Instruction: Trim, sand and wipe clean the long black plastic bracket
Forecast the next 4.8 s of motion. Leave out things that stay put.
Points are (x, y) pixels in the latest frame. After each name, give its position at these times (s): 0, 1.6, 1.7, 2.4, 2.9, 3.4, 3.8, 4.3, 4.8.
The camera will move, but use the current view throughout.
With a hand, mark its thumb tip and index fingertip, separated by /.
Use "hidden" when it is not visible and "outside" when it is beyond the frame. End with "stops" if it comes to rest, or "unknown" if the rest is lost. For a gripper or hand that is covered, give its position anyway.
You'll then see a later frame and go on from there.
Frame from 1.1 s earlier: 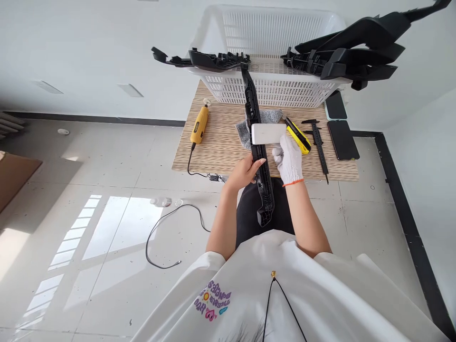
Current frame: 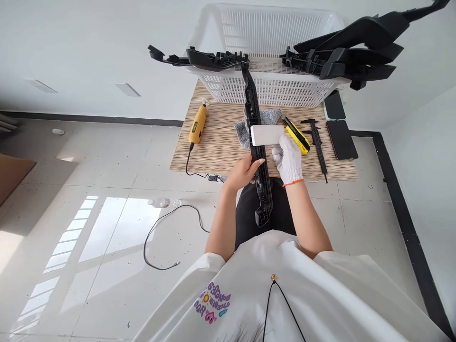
white and green sanding block: (268, 135) (273, 136) (263, 141) (267, 140) (271, 140) (273, 135) (280, 138) (273, 138) (271, 139)
right hand: (278, 134)/(277, 141) (284, 132)/(281, 138) (278, 135)/(277, 138) (281, 134)/(279, 138) (285, 136)/(285, 130) (278, 142)/(280, 142) (283, 141)/(288, 139) (280, 137)/(283, 126) (278, 137)/(279, 127)

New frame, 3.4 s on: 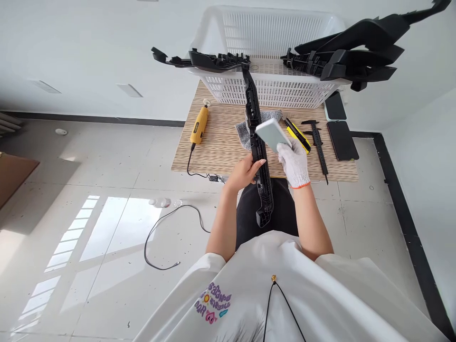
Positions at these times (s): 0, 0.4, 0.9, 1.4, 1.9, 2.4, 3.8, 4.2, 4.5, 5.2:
long black plastic bracket: (259, 150) (258, 150) (259, 152) (260, 153) (259, 153) (259, 152) (261, 162) stops
white and green sanding block: (274, 136) (280, 139) (273, 139) (272, 140) (272, 140) (272, 139) (261, 148) (263, 146) (268, 141) (262, 145)
left hand: (264, 159)/(262, 162) (264, 159)/(261, 162) (265, 160)/(262, 163) (266, 160)/(261, 165) (265, 158)/(261, 164) (265, 159)/(261, 163) (268, 164)/(255, 171) stops
right hand: (278, 143)/(280, 143) (284, 142)/(289, 140) (280, 138)/(283, 127) (279, 138)/(280, 128) (278, 138)/(277, 134) (277, 138)/(274, 140) (271, 141)/(273, 135) stops

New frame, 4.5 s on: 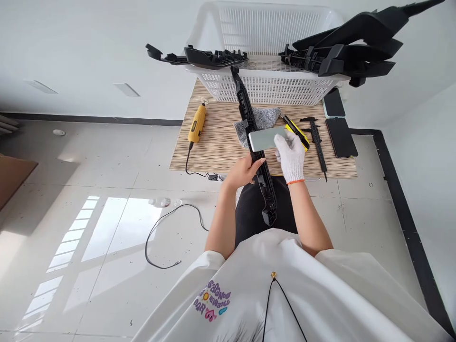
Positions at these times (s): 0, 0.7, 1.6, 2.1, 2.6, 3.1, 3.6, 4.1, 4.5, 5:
left hand: (265, 159)/(252, 168) (265, 159)/(255, 167) (266, 159)/(257, 166) (266, 160)/(257, 166) (265, 160)/(257, 166) (265, 160)/(256, 166) (264, 159)/(256, 166) (263, 159)/(261, 160) stops

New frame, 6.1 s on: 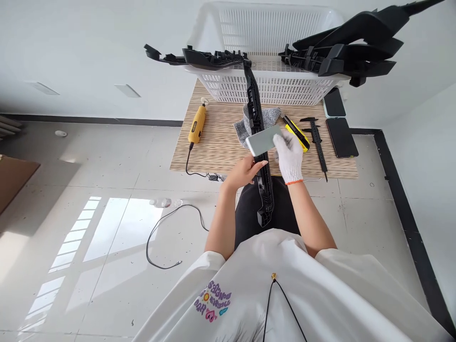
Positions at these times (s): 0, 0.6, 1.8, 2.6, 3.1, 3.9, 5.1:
white and green sanding block: (264, 141) (273, 135) (271, 137) stops

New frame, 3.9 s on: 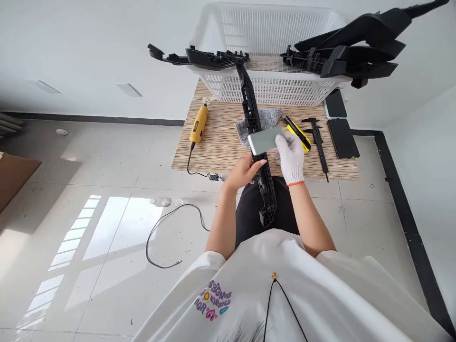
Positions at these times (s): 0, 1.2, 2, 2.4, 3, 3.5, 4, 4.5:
long black plastic bracket: (259, 157) (255, 152) (253, 151) (257, 150) (257, 149) (257, 149) (260, 159) (254, 167)
white and green sanding block: (266, 140) (269, 139) (271, 134) (281, 136) (287, 134) (286, 143) (279, 116) (261, 130)
left hand: (265, 160)/(262, 163) (264, 160)/(262, 161) (259, 162)/(253, 168) (261, 160)/(255, 168) (262, 158)/(259, 166) (260, 158)/(261, 169) (266, 159)/(249, 169) (264, 158)/(248, 167)
right hand: (277, 134)/(277, 135) (277, 135)/(275, 136) (285, 134)/(281, 132) (294, 133)/(285, 136) (297, 131)/(288, 134) (291, 138)/(289, 135) (275, 108)/(283, 102) (257, 130)/(273, 96)

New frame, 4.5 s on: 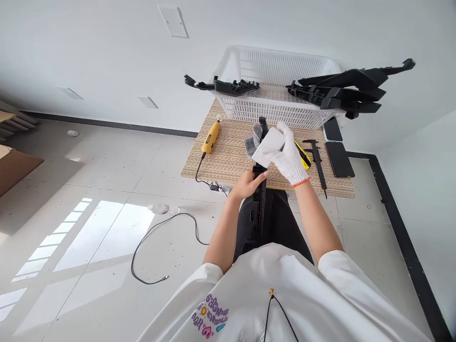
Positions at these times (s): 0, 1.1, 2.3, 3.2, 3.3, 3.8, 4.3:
white and green sanding block: (269, 147) (259, 150) (276, 159) (272, 165) (278, 157) (276, 153) (268, 159)
left hand: (270, 172)/(254, 179) (263, 168)/(261, 162) (271, 178)/(265, 166) stops
right hand: (266, 147)/(280, 121) (271, 138)/(280, 116) (277, 152)/(278, 152) (270, 161)/(278, 158) (270, 157)/(277, 159) (267, 155)/(276, 158) (264, 155)/(276, 157)

